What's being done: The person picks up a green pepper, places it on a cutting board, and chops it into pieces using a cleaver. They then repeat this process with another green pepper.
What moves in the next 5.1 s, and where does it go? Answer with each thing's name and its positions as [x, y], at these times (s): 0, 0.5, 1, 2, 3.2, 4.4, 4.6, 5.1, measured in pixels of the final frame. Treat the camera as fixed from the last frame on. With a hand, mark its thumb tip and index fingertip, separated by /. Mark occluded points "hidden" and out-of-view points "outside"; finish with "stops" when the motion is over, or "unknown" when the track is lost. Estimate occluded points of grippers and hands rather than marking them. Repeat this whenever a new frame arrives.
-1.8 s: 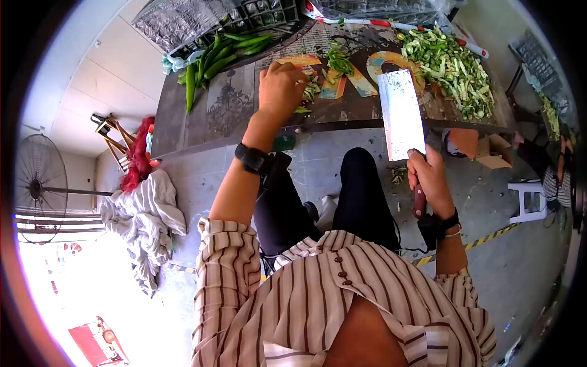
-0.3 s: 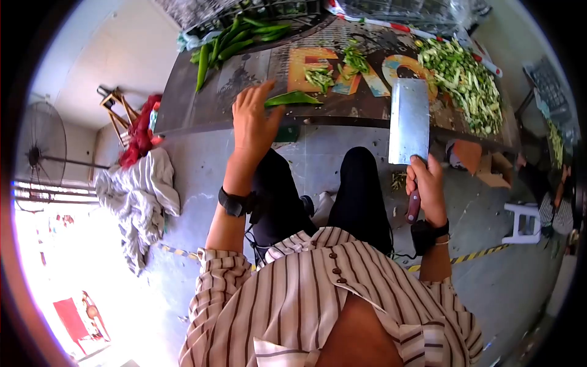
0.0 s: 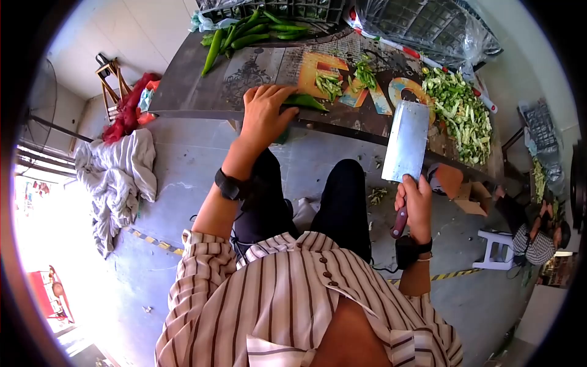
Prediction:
cleaver with wooden handle: [405, 150] [406, 150] [405, 150] [324, 88] [311, 85] [303, 85] [302, 71] [304, 85]
green pepper: [299, 101] [297, 102] [296, 103] [292, 103] [290, 104] stops
left hand: [293, 109]/[295, 89] [296, 107]/[297, 92] [299, 108]/[302, 94] [299, 108]/[297, 101] stops
right hand: [406, 176]/[404, 184] [406, 177]/[405, 183] [406, 177]/[404, 179] [346, 119]/[344, 99] [336, 101]/[345, 98] [322, 97]/[335, 97] [320, 87]/[332, 89] [328, 98]/[339, 98]

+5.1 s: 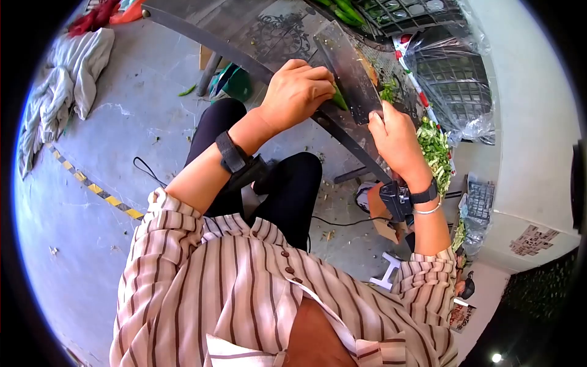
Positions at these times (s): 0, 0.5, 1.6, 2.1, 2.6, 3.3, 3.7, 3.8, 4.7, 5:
cleaver with wooden handle: [353, 83] [348, 78] [369, 73] [350, 76] [347, 74] [343, 53] [361, 72] [350, 74] [340, 72] [356, 66]
green pepper: [336, 95] [335, 97] [338, 97] [327, 90] [324, 89] [328, 89] [328, 90] stops
left hand: [330, 97]/[331, 92] [326, 97]/[329, 91] [333, 94]/[335, 90] [318, 88]/[321, 77] [315, 82]/[311, 78] stops
right hand: [371, 112]/[376, 117] [364, 111]/[370, 116] [381, 104]/[378, 114] [365, 109]/[372, 115] [362, 109]/[368, 114] [354, 78]/[354, 81] [374, 107]/[377, 112] [366, 108]/[373, 115] [353, 100]/[361, 106] [365, 96]/[369, 104]

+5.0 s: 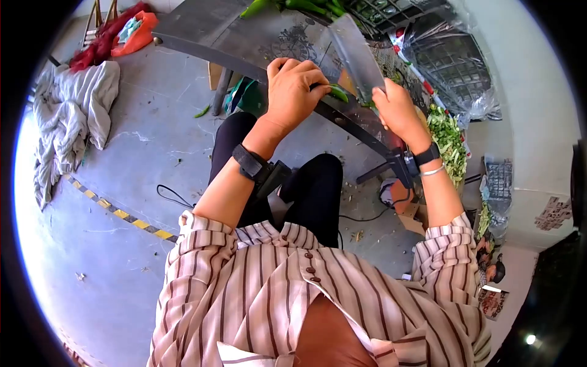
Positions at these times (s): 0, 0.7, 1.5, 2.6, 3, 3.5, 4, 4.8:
cleaver with wooden handle: [360, 66] [344, 75] [340, 70] [345, 61] [334, 74] [326, 52] [329, 68] [317, 57]
green pepper: [334, 92] [333, 94] [334, 94] [326, 90] [325, 91] [325, 91] [324, 94] [320, 90]
left hand: [327, 87]/[323, 84] [325, 87]/[321, 85] [326, 87]/[323, 84] [316, 87]/[313, 84] [315, 88]/[314, 85] [316, 88]/[314, 85] [316, 88]/[314, 85] [310, 88]/[306, 87]
right hand: [372, 93]/[377, 100] [366, 100]/[375, 106] [361, 98]/[371, 102] [363, 85]/[370, 88] [361, 99]/[370, 103] [347, 77]/[356, 81] [353, 96]/[364, 100] [340, 77]/[350, 80]

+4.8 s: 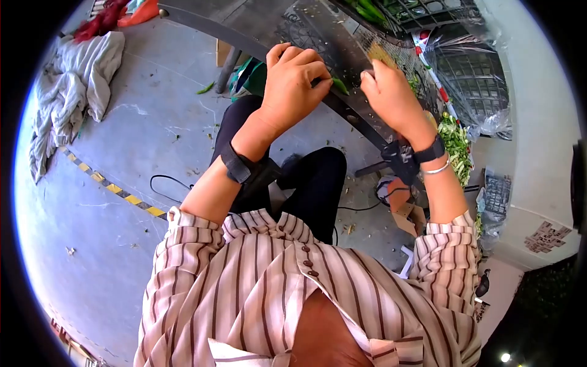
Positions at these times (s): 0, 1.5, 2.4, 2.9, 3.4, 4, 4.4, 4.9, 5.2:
cleaver with wooden handle: [339, 48] [415, 86] [398, 115] [430, 153] [414, 159] stops
small pile of sliced green pepper: hidden [368, 83] [421, 104] [412, 104] stops
left hand: [327, 81]/[323, 79] [333, 76]/[331, 74] [318, 28]/[319, 23] [318, 30]/[318, 26] [317, 32]/[318, 28] [317, 33]/[319, 30] [319, 30]/[318, 28] [380, 18]/[384, 13] [374, 10]/[383, 7]
right hand: [361, 74]/[371, 78] [414, 108]/[411, 114] [400, 130]/[395, 134] [423, 169]/[419, 176] [407, 176]/[402, 181] stops

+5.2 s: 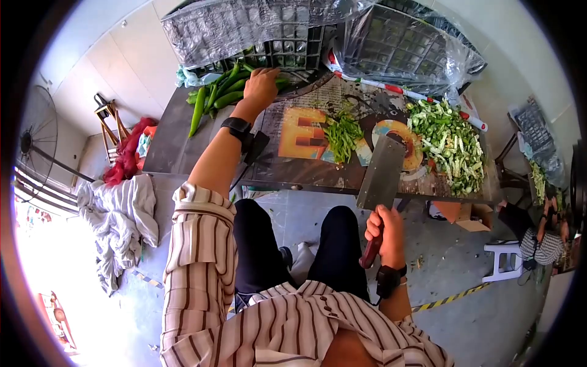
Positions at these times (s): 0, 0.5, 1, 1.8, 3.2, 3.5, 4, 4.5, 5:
cleaver with wooden handle: [381, 181] [381, 181] [381, 182] [386, 177] [280, 138] [284, 135] [271, 124] [341, 117] [413, 198]
green pepper: hidden [271, 88] [264, 123] [256, 152] [255, 160] [256, 159] [259, 158] [251, 144] [257, 149]
left hand: [273, 80]/[279, 69] [269, 87]/[276, 80] [257, 124]/[266, 113] [260, 154]/[266, 136] [256, 158]/[269, 146] [255, 160]/[269, 144] [259, 158]/[272, 145] [251, 140]/[257, 126] [283, 129]/[283, 128]
right hand: [382, 205]/[381, 212] [382, 205]/[380, 211] [382, 205]/[381, 211] [391, 199]/[391, 205] [304, 155]/[287, 122] [308, 152]/[292, 121] [290, 137]/[276, 110] [351, 142]/[357, 108] [413, 227]/[427, 199]

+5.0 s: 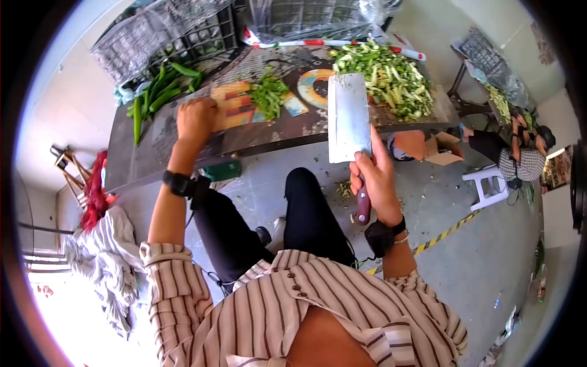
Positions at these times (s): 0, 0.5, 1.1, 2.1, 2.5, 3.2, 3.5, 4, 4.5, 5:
cleaver with wooden handle: [350, 128] [370, 135] [334, 140] [254, 155] [254, 155] [254, 156] [254, 156] [252, 158] [244, 155] [244, 156]
green pepper: [190, 129] [194, 131] [197, 125] [207, 138] [209, 138] [211, 138] [210, 138] [210, 138] [208, 139] [202, 145]
left hand: [213, 108]/[214, 107] [271, 78]/[275, 49] [201, 128]/[200, 114] [213, 143]/[213, 132] [211, 142]/[212, 132] [210, 143]/[212, 134] [211, 143]/[212, 135] [212, 142]/[213, 134] [212, 142]/[212, 133] [199, 154]/[197, 136]
right hand: [358, 154]/[366, 126] [376, 163]/[385, 138] [346, 161]/[351, 136] [273, 168]/[277, 177] [274, 167]/[279, 177] [274, 168]/[279, 178] [274, 169]/[278, 178] [271, 170]/[275, 179] [264, 167]/[265, 175] [262, 167]/[266, 174]

